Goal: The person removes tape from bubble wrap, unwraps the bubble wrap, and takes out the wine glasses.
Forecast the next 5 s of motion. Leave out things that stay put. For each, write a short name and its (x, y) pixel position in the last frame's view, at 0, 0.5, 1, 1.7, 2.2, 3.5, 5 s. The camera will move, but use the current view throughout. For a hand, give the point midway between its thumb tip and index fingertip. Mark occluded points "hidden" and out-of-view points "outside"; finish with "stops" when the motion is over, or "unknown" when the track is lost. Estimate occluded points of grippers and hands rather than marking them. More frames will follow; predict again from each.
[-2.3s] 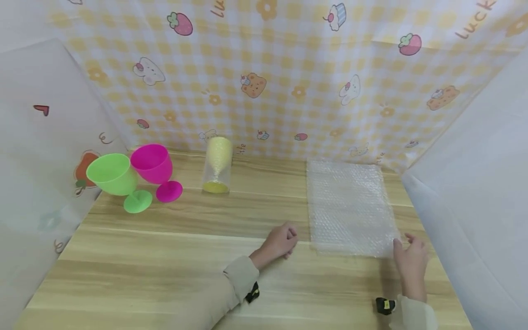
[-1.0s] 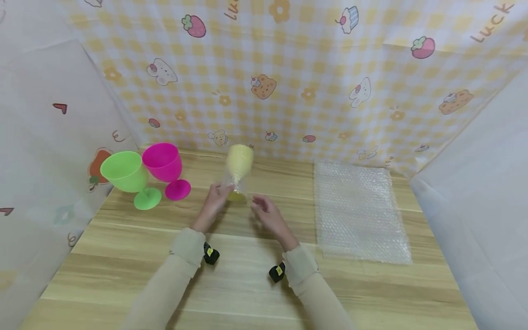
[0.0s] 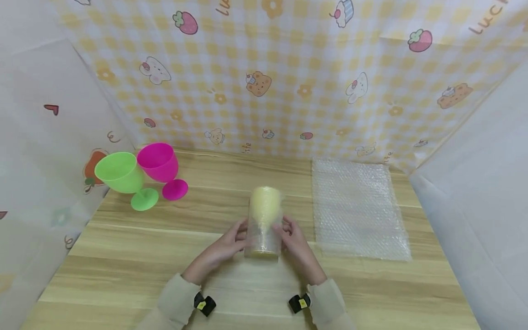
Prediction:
yellow plastic wine glass: (264, 218) (252, 218) (260, 239) (264, 253) (272, 255) stops
clear bubble wrap sheet: (264, 225) (251, 227) (258, 249) (263, 264) (269, 266) (265, 264) (269, 266)
left hand: (249, 229) (250, 199) (258, 220) (266, 232) (276, 236) (266, 235) (271, 236)
right hand: (277, 222) (263, 226) (273, 235) (271, 238) (281, 239) (290, 234) (307, 231)

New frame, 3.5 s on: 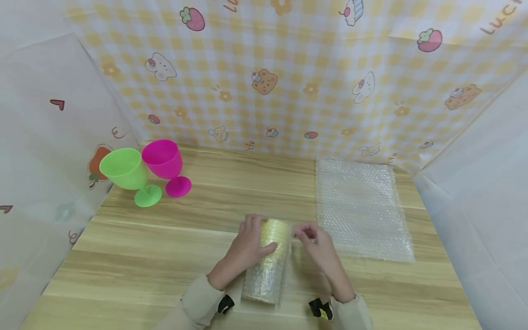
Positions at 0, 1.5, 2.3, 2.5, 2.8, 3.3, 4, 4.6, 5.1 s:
yellow plastic wine glass: (271, 253) (273, 256) (275, 256) (274, 256) (273, 256) (270, 254) (266, 255) (265, 247) (261, 243)
clear bubble wrap sheet: (268, 263) (272, 265) (277, 265) (277, 265) (277, 264) (275, 262) (274, 261) (280, 259) (278, 261)
left hand: (269, 234) (275, 235) (273, 236) (274, 236) (274, 236) (268, 235) (259, 232) (289, 262) (276, 259)
right hand: (294, 234) (310, 231) (287, 217) (291, 215) (301, 210) (297, 220) (285, 260) stops

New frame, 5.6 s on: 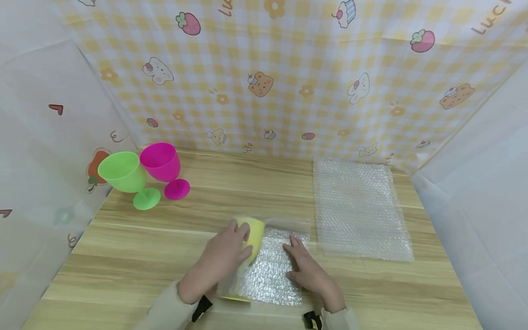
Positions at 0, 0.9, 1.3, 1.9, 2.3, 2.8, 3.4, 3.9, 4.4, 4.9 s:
yellow plastic wine glass: (247, 250) (227, 254) (227, 254) (227, 254) (227, 254) (227, 254) (227, 254) (227, 254) (227, 254) (260, 251)
clear bubble wrap sheet: (266, 263) (244, 262) (247, 263) (245, 261) (243, 257) (245, 245) stops
left hand: (246, 247) (187, 238) (208, 235) (205, 223) (200, 220) (204, 216) (202, 224) (202, 224) (224, 264) (247, 295)

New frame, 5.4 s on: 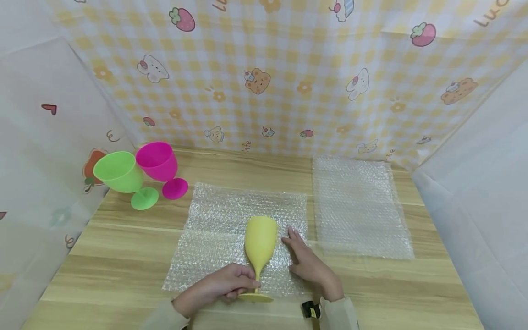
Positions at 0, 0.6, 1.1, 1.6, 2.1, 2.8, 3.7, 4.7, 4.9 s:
yellow plastic wine glass: (260, 251) (225, 185) (223, 168) (213, 162) (218, 163) (202, 157) (176, 147) stops
left hand: (253, 290) (234, 215) (227, 187) (211, 181) (217, 191) (215, 189) (193, 180) (186, 234) (182, 234)

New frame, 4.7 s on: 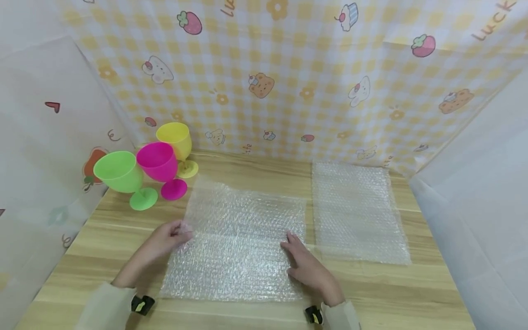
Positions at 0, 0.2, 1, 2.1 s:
clear bubble wrap sheet: (240, 241) (234, 244) (261, 230) hidden
left hand: (186, 235) (182, 235) (190, 209) unknown
right hand: (283, 256) (288, 240) (327, 238) unknown

